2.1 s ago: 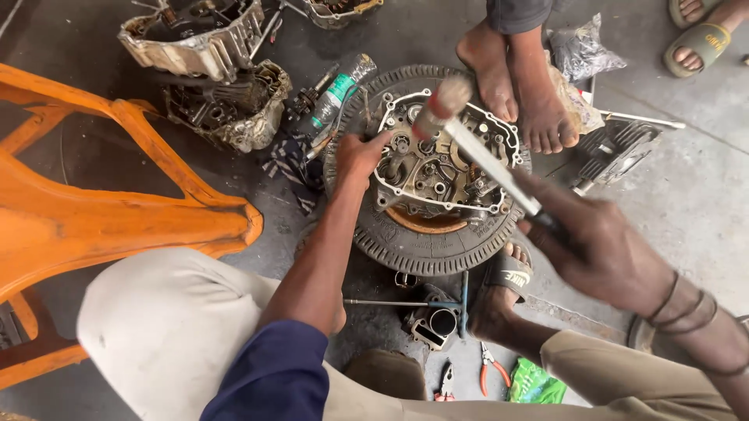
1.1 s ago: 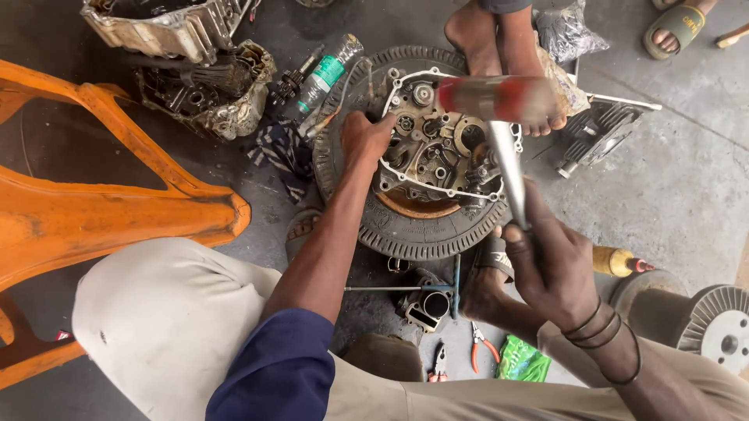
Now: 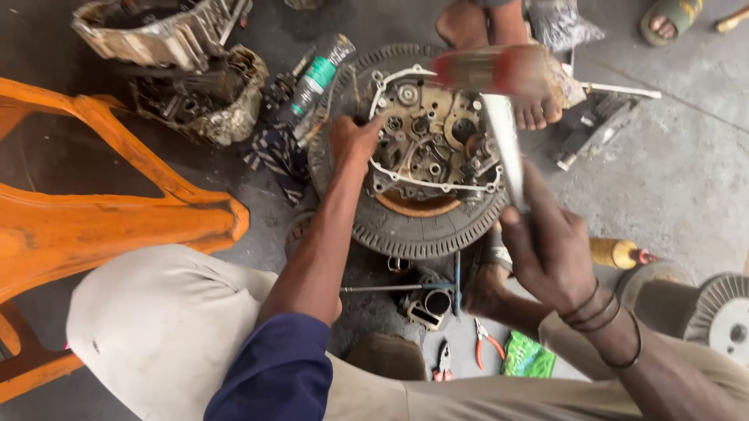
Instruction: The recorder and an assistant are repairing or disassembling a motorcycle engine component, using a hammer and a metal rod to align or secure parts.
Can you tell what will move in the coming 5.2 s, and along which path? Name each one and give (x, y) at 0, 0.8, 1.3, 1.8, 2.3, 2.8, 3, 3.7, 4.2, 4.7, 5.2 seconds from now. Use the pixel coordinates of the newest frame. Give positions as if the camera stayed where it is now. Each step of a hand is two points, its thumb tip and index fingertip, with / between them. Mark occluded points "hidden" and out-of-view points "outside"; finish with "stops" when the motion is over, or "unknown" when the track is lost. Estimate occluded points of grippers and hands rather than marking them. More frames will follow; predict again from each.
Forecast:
red-headed mallet with steel shaft: (508, 150) (561, 116) (547, 176) (514, 179) (506, 195) stops
left hand: (385, 115)/(358, 128) (381, 114)/(365, 125) (379, 115)/(371, 120) (377, 118)/(372, 127) (376, 117)/(370, 127) (366, 111)/(362, 120) (364, 114)/(359, 126) (364, 113)/(360, 128) (369, 111)/(363, 125) (370, 113)/(346, 127) (379, 115)/(365, 125)
right hand: (503, 211)/(515, 157) (534, 178)/(543, 154) (508, 195)/(513, 194) (477, 208)/(502, 187) (509, 136)/(493, 144) (502, 130)/(483, 141) (502, 126)/(490, 133) (500, 130)/(483, 133) (500, 131)/(486, 137) (501, 143)/(491, 142) (511, 152)/(495, 152)

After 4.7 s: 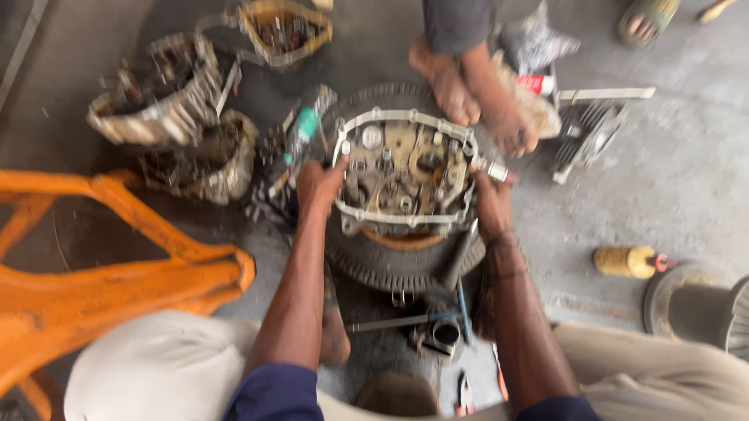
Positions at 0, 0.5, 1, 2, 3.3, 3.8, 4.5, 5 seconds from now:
red-headed mallet with steel shaft: (472, 229) (472, 229) (488, 214) (400, 205) (389, 200) (398, 197) (388, 207) (394, 196)
left hand: (346, 157)/(328, 171) (354, 158)/(345, 167) (355, 161)/(341, 170) (355, 159)/(344, 165) stops
right hand: (477, 168)/(471, 167) (492, 174)/(478, 175) (465, 234)/(487, 227) (436, 236)/(448, 195) (430, 231)/(443, 186) (436, 230)/(447, 188) (435, 232)/(449, 188) (434, 231)/(442, 187)

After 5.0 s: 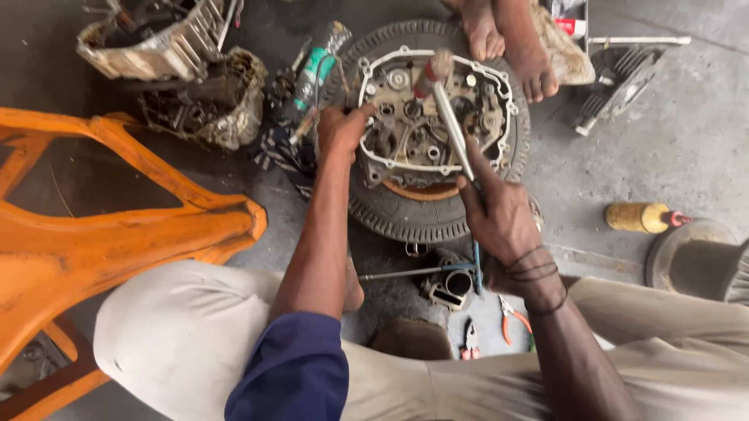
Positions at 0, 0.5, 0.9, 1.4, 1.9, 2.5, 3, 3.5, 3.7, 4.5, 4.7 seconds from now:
red-headed mallet with steel shaft: (453, 129) (458, 129) (454, 131) (466, 122) (472, 115) (464, 118) (451, 140) (444, 143) (472, 122) (494, 121) (582, 136)
right hand: (459, 184)/(470, 138) (461, 181)/(473, 135) (460, 186)/(472, 142) (463, 176)/(478, 129) (465, 178)/(483, 129) (465, 180)/(480, 131) (463, 185)/(474, 139) (456, 190)/(466, 142) (465, 184)/(483, 137) (482, 183)/(504, 137) (536, 192)/(543, 165)

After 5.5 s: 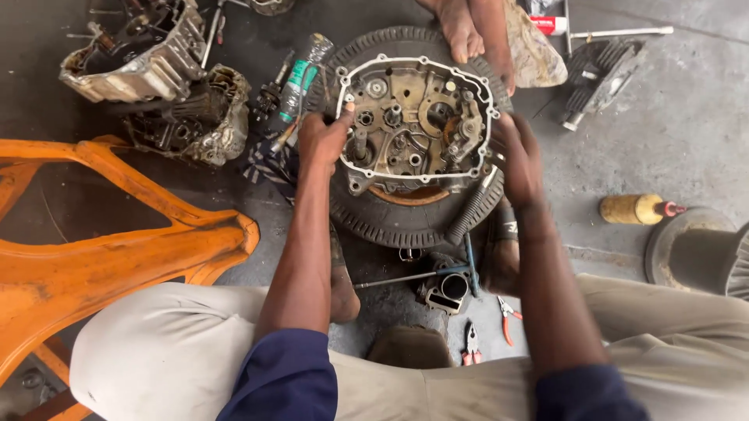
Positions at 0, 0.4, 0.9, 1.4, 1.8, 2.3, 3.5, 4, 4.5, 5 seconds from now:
red-headed mallet with steel shaft: (488, 179) (488, 179) (488, 179) (488, 179) (488, 179) (488, 179) (420, 144) (421, 151) (419, 147) (422, 139)
left hand: (350, 116)/(338, 124) (351, 113)/(334, 122) (369, 108)/(340, 134) (357, 100)/(336, 128) (353, 124)/(331, 113) (349, 124)/(342, 116) (348, 119)/(341, 118) (347, 119)/(343, 114) (350, 114)/(333, 121) (351, 116)/(324, 110)
right hand: (506, 127)/(505, 117) (460, 127)/(473, 118) (464, 121)/(482, 121) (462, 127)/(478, 127) (464, 127)/(482, 129) (497, 176)/(507, 180) (435, 206)/(448, 155) stops

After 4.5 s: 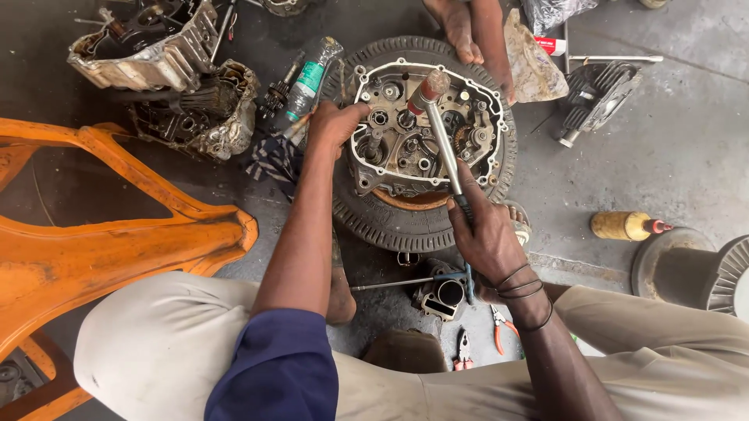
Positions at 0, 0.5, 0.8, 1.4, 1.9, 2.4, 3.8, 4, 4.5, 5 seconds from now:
red-headed mallet with steel shaft: (444, 145) (447, 141) (446, 138) (459, 132) (488, 124) (471, 127) (445, 140) (489, 123) (505, 118) (466, 124)
left hand: (368, 109)/(347, 115) (369, 111)/(339, 103) (369, 108)/(337, 101) (371, 103)/(345, 99) (373, 104)/(347, 104) (371, 103)/(347, 101) (367, 106)/(343, 103) (370, 104)/(346, 99) (371, 103)/(353, 102) (371, 105)/(352, 102)
right hand: (453, 205)/(462, 159) (455, 201)/(465, 155) (457, 198)/(467, 154) (460, 196)/(476, 149) (469, 194)/(488, 147) (462, 195)/(478, 151) (463, 195)/(473, 156) (472, 189)/(489, 150) (475, 187)/(496, 145) (464, 189)/(477, 147)

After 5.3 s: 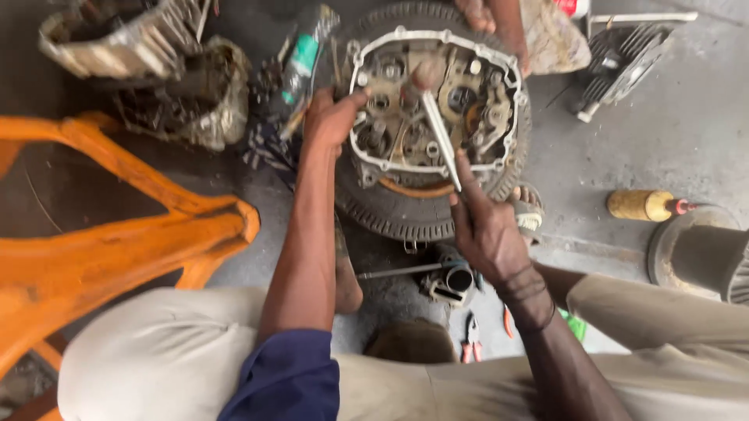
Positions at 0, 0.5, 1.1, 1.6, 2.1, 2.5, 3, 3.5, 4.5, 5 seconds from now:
red-headed mallet with steel shaft: (441, 138) (460, 121) (482, 126) (445, 140) (442, 138) (471, 133) (446, 139) (446, 133) (450, 132) (443, 131)
left hand: (368, 94)/(342, 89) (365, 95)/(337, 88) (365, 97)/(348, 90) (363, 94)/(332, 87) (365, 91)/(331, 92) (366, 93)/(344, 93) (364, 86)/(333, 88) (363, 82)/(335, 93) stops
right hand: (456, 199)/(464, 155) (468, 196)/(479, 151) (474, 198)/(491, 152) (463, 197)/(475, 152) (462, 197)/(477, 147) (474, 198)/(493, 152) (461, 202)/(479, 154) (467, 191)/(482, 144) (467, 194)/(477, 146) (462, 195)/(470, 147)

